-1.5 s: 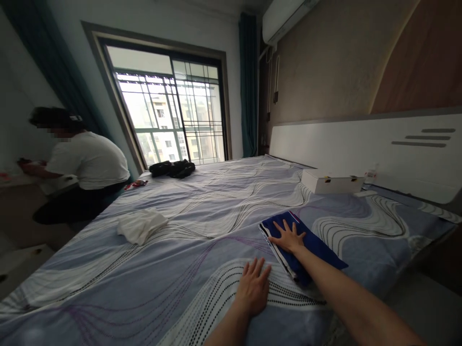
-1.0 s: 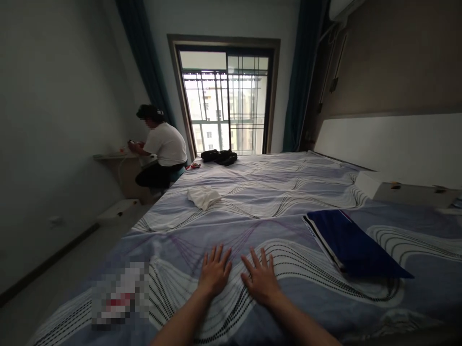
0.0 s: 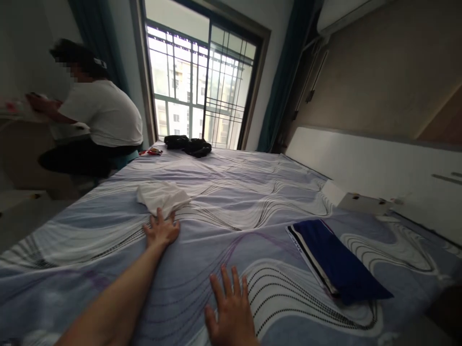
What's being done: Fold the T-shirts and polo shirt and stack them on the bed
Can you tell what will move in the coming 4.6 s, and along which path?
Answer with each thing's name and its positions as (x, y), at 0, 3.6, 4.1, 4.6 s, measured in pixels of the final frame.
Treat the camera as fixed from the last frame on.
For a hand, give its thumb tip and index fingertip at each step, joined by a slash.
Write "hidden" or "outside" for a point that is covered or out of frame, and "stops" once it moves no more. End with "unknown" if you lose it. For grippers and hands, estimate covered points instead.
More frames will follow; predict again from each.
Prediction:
white T-shirt: (162, 197) outside outside outside
left hand: (178, 221)/(173, 213) outside unknown
right hand: (209, 310)/(212, 276) outside/(175, 325) outside (353, 332)/(344, 317)

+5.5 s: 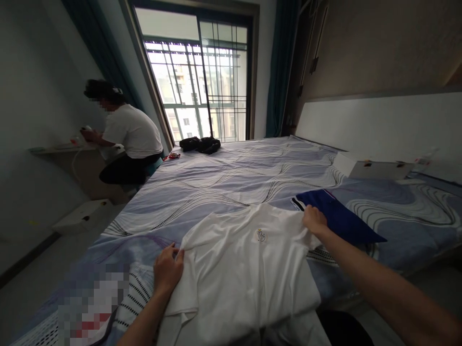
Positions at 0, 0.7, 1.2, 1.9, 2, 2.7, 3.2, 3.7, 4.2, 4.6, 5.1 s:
white T-shirt: (244, 279) (229, 250) (225, 242) (232, 268) (232, 268) (237, 289) (221, 265) (221, 265) (222, 237) (224, 236) (229, 238)
left hand: (179, 249)/(179, 250) (183, 209)/(182, 210) (188, 198)/(186, 198) (171, 254)/(164, 250) (172, 287)/(162, 283) outside (218, 283)/(217, 261) (191, 234)/(182, 227) (169, 216)/(163, 222) (170, 205)/(165, 206) (164, 226)/(159, 230)

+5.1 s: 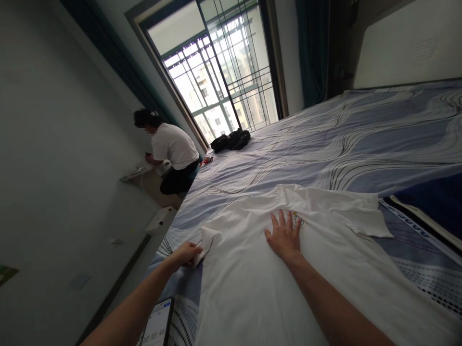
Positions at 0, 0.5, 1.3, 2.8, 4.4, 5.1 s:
white T-shirt: (278, 279) (280, 282) (281, 298) (263, 269) (283, 291) (268, 306)
left hand: (201, 247)/(197, 250) (204, 238)/(200, 240) (218, 268)/(221, 264) (213, 274)/(221, 258) (216, 263)/(220, 254) (217, 265)/(221, 255)
right hand: (268, 228)/(273, 214) (269, 229)/(273, 215) (252, 225)/(257, 221) (230, 211)/(232, 205) (362, 194)/(362, 192) (304, 227)/(302, 226)

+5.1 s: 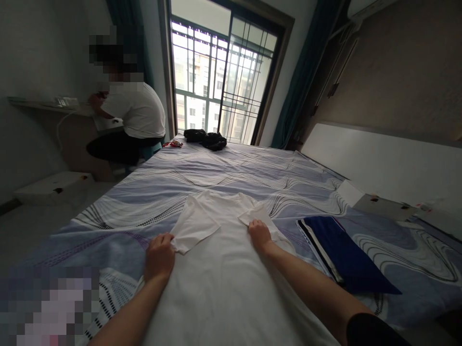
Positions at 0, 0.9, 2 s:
right hand: (254, 227)/(252, 227) (251, 216)/(252, 213) (253, 206)/(250, 203)

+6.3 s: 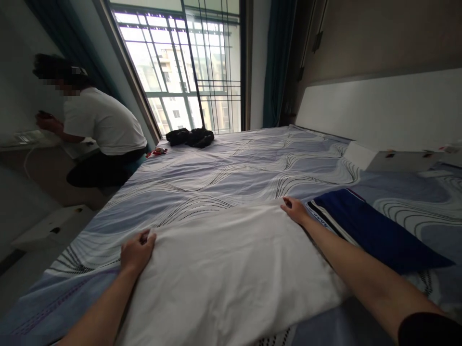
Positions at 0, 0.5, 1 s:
white T-shirt: (227, 274) (226, 272) (231, 283)
left hand: (155, 233)/(149, 230) (127, 310)/(130, 306) outside
right hand: (282, 205)/(282, 199) (324, 254)/(318, 256) (352, 292)/(336, 280)

